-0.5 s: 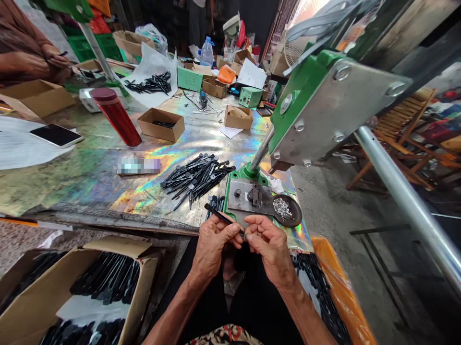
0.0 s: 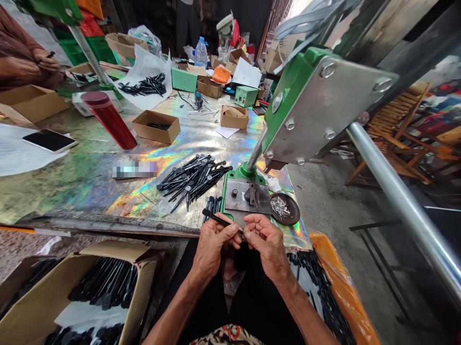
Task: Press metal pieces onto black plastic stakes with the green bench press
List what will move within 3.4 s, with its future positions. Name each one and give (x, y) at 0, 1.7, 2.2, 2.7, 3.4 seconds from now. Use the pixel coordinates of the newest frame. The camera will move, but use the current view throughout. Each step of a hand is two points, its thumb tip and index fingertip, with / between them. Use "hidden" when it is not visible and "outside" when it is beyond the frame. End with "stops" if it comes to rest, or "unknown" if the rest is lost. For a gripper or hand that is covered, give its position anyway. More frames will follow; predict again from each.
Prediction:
steel press lever with red knob: (411, 209) hidden hidden (380, 220) (339, 209)
black plastic stake: (222, 221) (245, 182) (245, 183) (251, 182) (258, 183)
left hand: (240, 224)/(235, 227) (251, 187)/(249, 188) (250, 187)/(249, 188) (251, 190)/(254, 191) (253, 191)/(256, 189)

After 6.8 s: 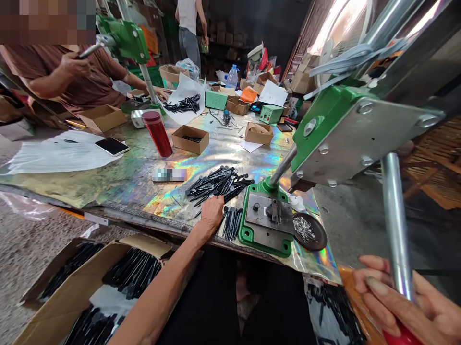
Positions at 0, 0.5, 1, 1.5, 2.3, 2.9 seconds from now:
black plastic stake: hidden (212, 206) (208, 216) (220, 224) (260, 228) (259, 229)
left hand: (217, 205)/(221, 203) (217, 214)/(214, 211) (218, 225)/(209, 228) (236, 231)/(227, 230) (276, 231)/(263, 230) (272, 229)/(264, 230)

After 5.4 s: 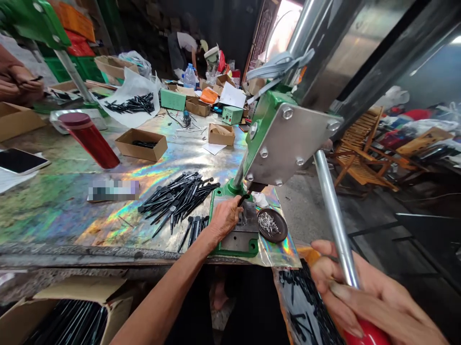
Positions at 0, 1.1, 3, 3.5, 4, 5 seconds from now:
steel press lever with red knob: (337, 230) (302, 216) hidden hidden (376, 245) (376, 245)
left hand: (239, 208)/(242, 206) (240, 209)/(244, 204) (178, 232)/(178, 230) (163, 232)/(164, 231) (149, 237)/(154, 236) (161, 231)/(154, 228)
right hand: (336, 280)/(319, 247) (281, 236)/(286, 235) unknown

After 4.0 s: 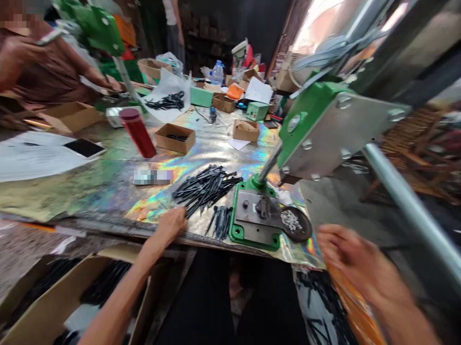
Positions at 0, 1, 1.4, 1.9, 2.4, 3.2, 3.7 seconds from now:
black plastic stake: hidden (189, 202) (207, 209) (228, 222) (241, 226) (240, 236) (238, 238)
left hand: (181, 219)/(184, 218) (192, 214)/(186, 211) (221, 220)/(210, 222) (242, 237)/(234, 236) (259, 240)/(251, 233) (254, 239)/(248, 237) (253, 239)/(246, 237)
right hand: (331, 230)/(316, 230) (297, 221)/(294, 224) (296, 220)/(295, 224) (295, 217)/(297, 225) (294, 223)/(294, 224) (261, 242)/(259, 246) (261, 243)/(258, 243)

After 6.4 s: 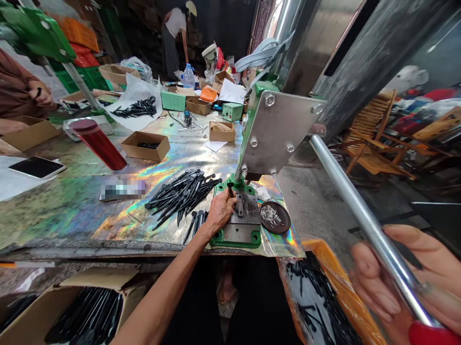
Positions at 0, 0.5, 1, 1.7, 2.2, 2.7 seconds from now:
steel press lever with red knob: hidden hidden (316, 211) (298, 201) (302, 210) (302, 207)
black plastic stake: (230, 193) (237, 195) (243, 193) stops

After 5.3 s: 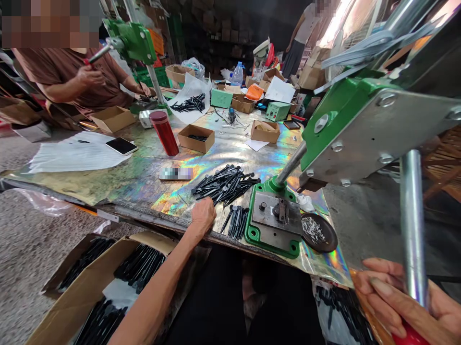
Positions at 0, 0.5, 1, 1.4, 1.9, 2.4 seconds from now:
black plastic stake: hidden hidden (199, 209) (214, 217) (217, 225) (224, 226)
left hand: (211, 207)/(210, 206) (203, 212)/(206, 209) (196, 215)/(197, 216) (222, 229)/(213, 228) (232, 239)/(224, 230) (241, 240)/(234, 233)

